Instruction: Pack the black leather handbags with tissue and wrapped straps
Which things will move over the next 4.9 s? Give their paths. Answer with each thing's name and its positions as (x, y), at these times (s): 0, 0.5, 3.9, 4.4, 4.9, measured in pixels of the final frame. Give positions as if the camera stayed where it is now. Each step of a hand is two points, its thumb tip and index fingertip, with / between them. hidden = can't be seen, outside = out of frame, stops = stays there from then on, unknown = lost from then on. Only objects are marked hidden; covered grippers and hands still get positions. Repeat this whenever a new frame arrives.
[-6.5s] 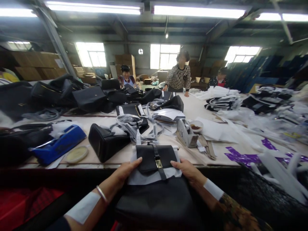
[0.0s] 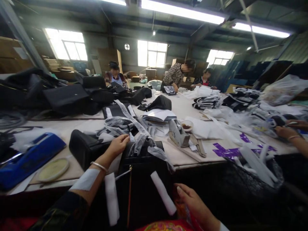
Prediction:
black leather handbag with gold clasp and zipper: (142, 187) (143, 172) (155, 179) (151, 180) (150, 176)
right hand: (177, 188)/(171, 186) (167, 149)/(163, 145) (167, 149)/(165, 149) (169, 166)/(166, 160) (160, 165)/(155, 159)

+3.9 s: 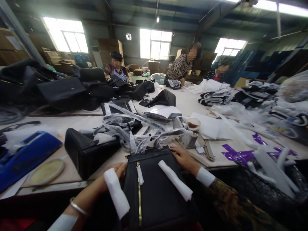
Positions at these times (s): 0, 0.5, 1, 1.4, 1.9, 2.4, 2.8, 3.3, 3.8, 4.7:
black leather handbag with gold clasp and zipper: (156, 189) (153, 195) (151, 190) (149, 187) (147, 186) (148, 182) (147, 188) (150, 171) stops
black strap wrapped in translucent tissue: (147, 140) (147, 140) (147, 140) (148, 141) (147, 141) (146, 139) (122, 127) (139, 132) (168, 95) (162, 146)
left hand: (133, 165)/(131, 170) (130, 183)/(134, 177) (142, 168)/(143, 165) (145, 139)/(142, 142) (141, 138)/(140, 139) (142, 142)/(140, 141) (133, 137)/(136, 137) unknown
right hand: (171, 152)/(168, 152) (174, 175)/(170, 168) (163, 175)/(157, 167) (161, 177)/(154, 171) (154, 163)/(149, 159) (150, 169)/(146, 160) (150, 162)/(147, 157) (135, 148)/(136, 143) (236, 93)/(215, 86) (165, 129)/(162, 126)

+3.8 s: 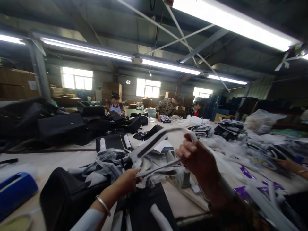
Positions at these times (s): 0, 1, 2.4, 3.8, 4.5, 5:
black strap wrapped in translucent tissue: (161, 136) (159, 181) (148, 151) (160, 177) (149, 179) (143, 177)
left hand: (142, 179)/(144, 177) (168, 161)/(177, 173) (155, 155)/(157, 158) (133, 126)/(133, 128) (137, 182)/(130, 185) (147, 184)/(147, 201)
right hand: (195, 142)/(186, 136) (160, 165)/(157, 162) (152, 171)/(153, 185) outside outside (152, 194)/(150, 208)

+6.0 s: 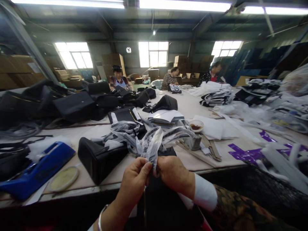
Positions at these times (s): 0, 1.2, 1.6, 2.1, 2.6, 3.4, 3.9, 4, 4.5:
black strap wrapped in translucent tissue: (154, 145) (152, 142) (154, 142) (153, 143) (154, 147) (151, 149) (141, 153) (140, 153) (143, 154)
left hand: (154, 162)/(152, 170) (153, 169)/(156, 171) (155, 174)/(157, 178) (157, 171)/(159, 173) (156, 180)/(161, 182) (153, 174)/(155, 177) (142, 169)/(143, 176) (144, 170)/(145, 175) (152, 182)/(153, 179)
right hand: (158, 167)/(157, 170) (153, 171)/(155, 179) (152, 169)/(152, 177) (155, 175)/(150, 176) (152, 171)/(152, 178) (151, 167)/(153, 176) (151, 181)/(148, 186) (149, 182)/(149, 184) (141, 174)/(142, 179)

